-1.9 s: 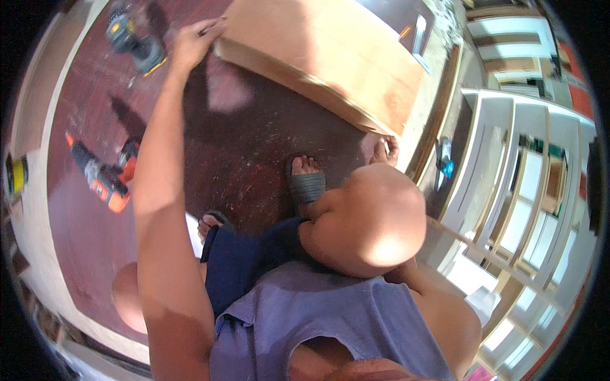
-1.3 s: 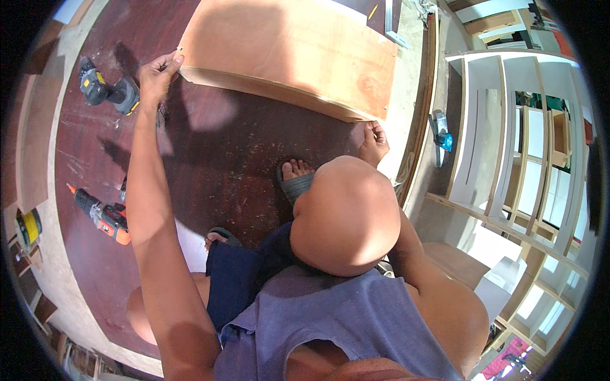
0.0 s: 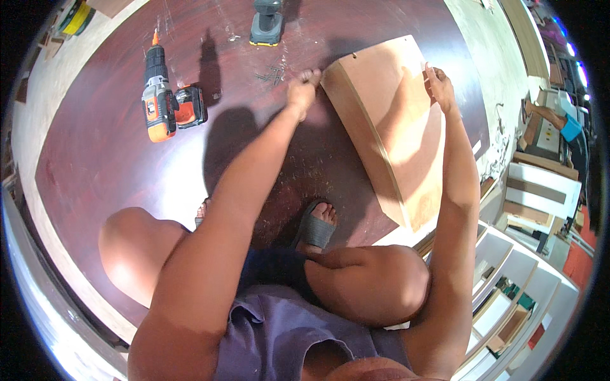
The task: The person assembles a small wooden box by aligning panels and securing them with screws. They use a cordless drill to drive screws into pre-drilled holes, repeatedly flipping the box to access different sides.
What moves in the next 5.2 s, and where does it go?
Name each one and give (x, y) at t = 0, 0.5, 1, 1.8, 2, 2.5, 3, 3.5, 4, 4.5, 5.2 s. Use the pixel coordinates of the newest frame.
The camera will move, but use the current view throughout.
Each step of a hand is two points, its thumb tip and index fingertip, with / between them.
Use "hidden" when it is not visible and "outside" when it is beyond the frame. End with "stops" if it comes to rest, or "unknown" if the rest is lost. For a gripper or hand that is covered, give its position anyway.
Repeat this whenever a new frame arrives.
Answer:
left hand: (319, 72)/(317, 84) (334, 96)/(330, 94) (336, 100)/(329, 93) (349, 78)/(338, 60) (350, 80)/(338, 61) (344, 80)/(339, 61) (348, 87)/(330, 76) (368, 105)/(348, 85) (375, 151)/(367, 141) (358, 129)/(349, 130) (371, 131)/(356, 129)
right hand: (426, 65)/(431, 72) (421, 56)/(427, 74) (421, 57)/(428, 73) (421, 57)/(428, 74) (420, 56)/(429, 73) (422, 59)/(428, 75) (422, 64)/(425, 77) (422, 65)/(425, 80) (434, 74)/(439, 78) (401, 220)/(397, 228) (403, 216)/(393, 217)

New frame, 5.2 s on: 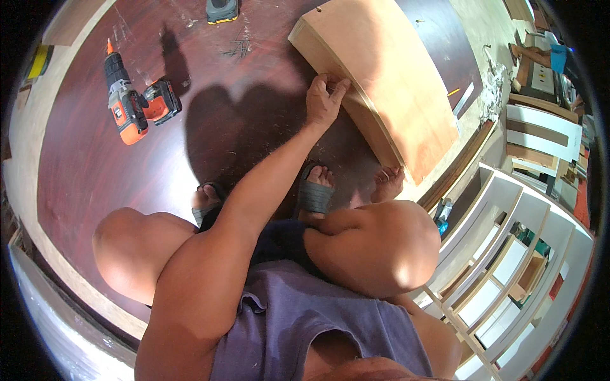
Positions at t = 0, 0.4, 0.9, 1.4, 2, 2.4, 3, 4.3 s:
grey and yellow cordless drill: (222, 10) (222, 10) (222, 10) (222, 10) (222, 10) (222, 10) (222, 10) outside
left hand: (352, 82)/(335, 83) (336, 63)/(316, 55) (306, 18)/(304, 9) (308, 21)/(303, 10) (308, 32)/(298, 10) (308, 38)/(327, 28) (307, 35)/(324, 27) outside
right hand: (404, 166)/(394, 168) (403, 168)/(395, 169) (377, 171)/(380, 169) (339, 233)/(344, 224) (340, 230)/(344, 220) (340, 231)/(342, 219) (342, 227)/(346, 215) (343, 79)/(358, 41)

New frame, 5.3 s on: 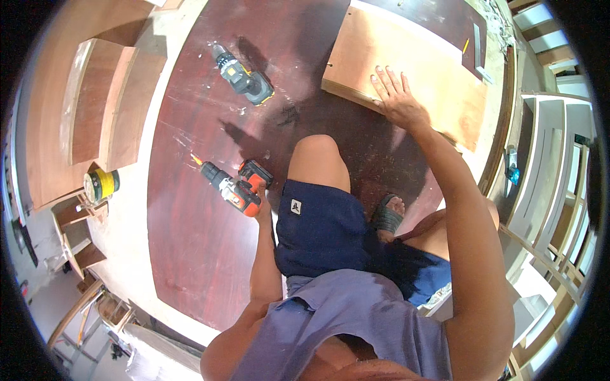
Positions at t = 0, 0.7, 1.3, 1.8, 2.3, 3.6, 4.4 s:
orange and black cordless drill: (236, 188) (233, 184) (280, 102) (310, 69) stops
left hand: (268, 187)/(259, 185) (249, 171)/(235, 174) (291, 119)/(289, 104) (320, 88)/(319, 78) (324, 84)/(324, 77) (322, 83)/(315, 77) (328, 85)/(321, 80)
right hand: (377, 100)/(375, 77) (370, 98)/(367, 76) (370, 97)/(368, 76) (366, 99)/(364, 77) stops

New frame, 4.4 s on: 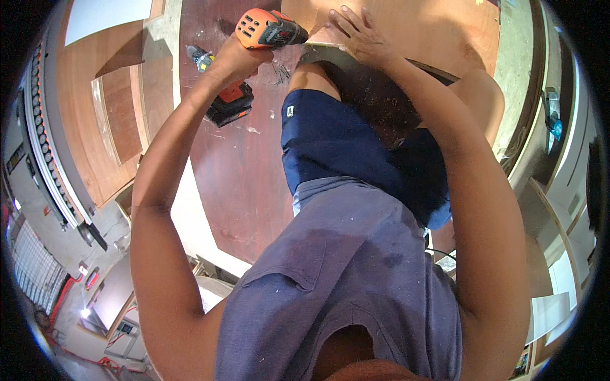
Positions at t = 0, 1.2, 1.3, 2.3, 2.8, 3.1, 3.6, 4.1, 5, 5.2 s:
orange and black cordless drill: (259, 41) (229, 152) (230, 151) (235, 151) stops
grey and yellow cordless drill: (201, 58) (201, 58) (201, 58) (197, 65) (183, 96) (205, 95) (229, 64) (235, 56) (243, 41) (245, 43)
small dark screw: hidden hidden hidden (306, 40) (307, 26) (311, 27) (305, 37) stops
left hand: (268, 55)/(265, 51) (228, 158)/(235, 143) (231, 159)/(236, 143) (231, 49)/(208, 58) (226, 80)/(222, 68) (245, 84)/(242, 72) (260, 64)/(259, 54) (258, 59)/(259, 48) (255, 56)/(259, 39) (257, 57)/(261, 41)
right hand: (343, 45)/(328, 24) (312, 69)/(300, 54) (305, 80)/(293, 68) (313, 40)/(314, 35) (308, 27)/(310, 24) (314, 31)/(312, 26) (311, 35)/(309, 32) (307, 36)/(306, 32) stops

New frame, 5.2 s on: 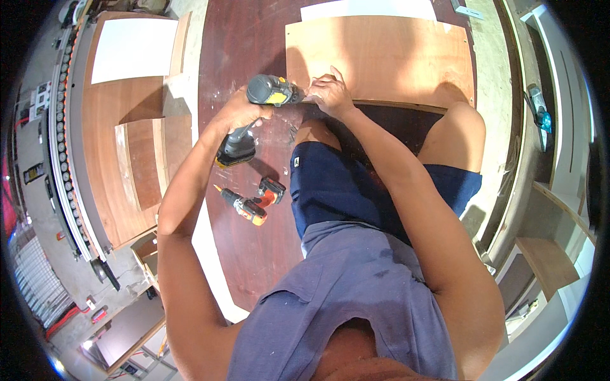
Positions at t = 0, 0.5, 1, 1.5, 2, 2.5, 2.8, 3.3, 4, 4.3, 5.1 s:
grey and yellow cordless drill: (261, 101) (265, 102) (267, 100) (267, 99) (266, 102) (258, 114) (263, 116) (248, 124) (240, 128) (238, 132) (230, 137)
left hand: (270, 114)/(272, 101) (273, 115)/(276, 101) (275, 117)/(275, 106) (273, 117)/(277, 105) (270, 116)/(271, 104) (267, 121)/(267, 110) (269, 121)/(271, 112) (266, 120)/(262, 113) (226, 120)/(228, 119) (230, 114)/(214, 122) (434, 107)/(445, 80)
right hand: (312, 94)/(307, 94) (328, 94)/(325, 85) (328, 96)/(322, 85) (330, 99)/(323, 89) (321, 97)/(318, 85) (255, 90)/(258, 86) (263, 92)/(266, 87) (351, 79)/(351, 67) (470, 116)/(469, 83) (465, 113)/(465, 86) (460, 110)/(464, 86)

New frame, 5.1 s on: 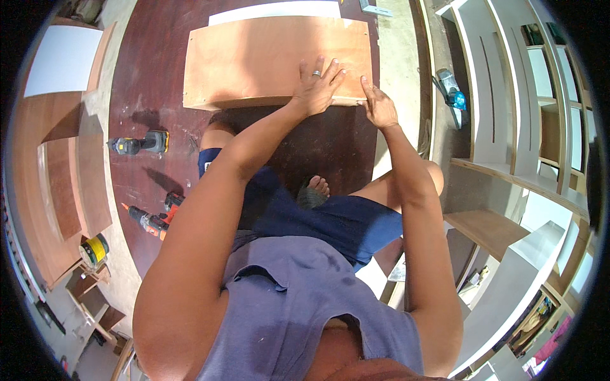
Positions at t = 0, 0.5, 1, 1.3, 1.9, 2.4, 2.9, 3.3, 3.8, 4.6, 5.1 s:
plywood box: (278, 62) (273, 62) (279, 62) (274, 64) (277, 60) (279, 60) (300, 58) (301, 62) (295, 58) (277, 31) (275, 44)
left hand: (332, 100)/(342, 72) (330, 102)/(337, 72) (209, 102)/(197, 93) (200, 106)/(192, 103) (212, 100)/(195, 76) (313, 105)/(320, 75) (319, 43)/(298, 19) (321, 36)/(298, 29) (311, 3)/(281, 11) (212, 10)/(236, 10) (67, 76)/(111, 16)
right hand: (361, 100)/(363, 76) (364, 99)/(366, 75) (372, 98)/(373, 73) (370, 98)/(373, 74) (376, 101)/(375, 80) (371, 105)/(371, 80) (345, 92)/(336, 99) (357, 116)/(337, 102) (355, 111)/(341, 92) (315, 91)/(345, 66) (510, 119)/(477, 24)

